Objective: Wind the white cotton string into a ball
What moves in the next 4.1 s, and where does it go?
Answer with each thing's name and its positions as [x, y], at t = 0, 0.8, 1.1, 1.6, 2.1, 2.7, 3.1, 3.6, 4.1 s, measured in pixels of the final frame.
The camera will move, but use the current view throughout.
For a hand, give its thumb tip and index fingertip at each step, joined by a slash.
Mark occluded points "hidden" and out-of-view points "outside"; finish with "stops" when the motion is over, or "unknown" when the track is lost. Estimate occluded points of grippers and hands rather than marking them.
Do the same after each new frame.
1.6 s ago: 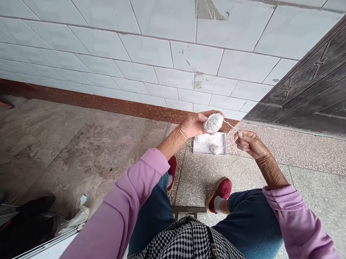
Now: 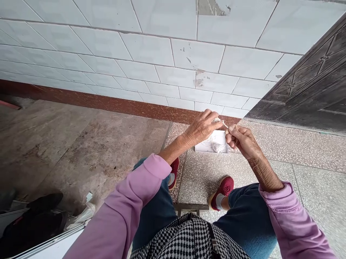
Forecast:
white cotton string ball: [217, 121] [216, 137] [217, 131] [229, 133] [250, 124] [260, 127] [283, 128] [276, 128] [267, 128]
left hand: [211, 123]/[219, 124] [210, 142]/[223, 141] [216, 136]/[221, 126] [228, 128]/[228, 128] [234, 129]/[235, 133] [237, 129]/[236, 129] [238, 130]/[237, 134] [248, 138]/[252, 144] [230, 125]/[235, 128]
right hand: [228, 127]/[229, 136] [234, 138]/[237, 148] [253, 121]/[250, 125] [221, 137]/[220, 123] [255, 121]/[241, 122] [269, 125]/[254, 123] [291, 127]/[279, 123] [286, 127]/[270, 124] [275, 125]/[258, 124]

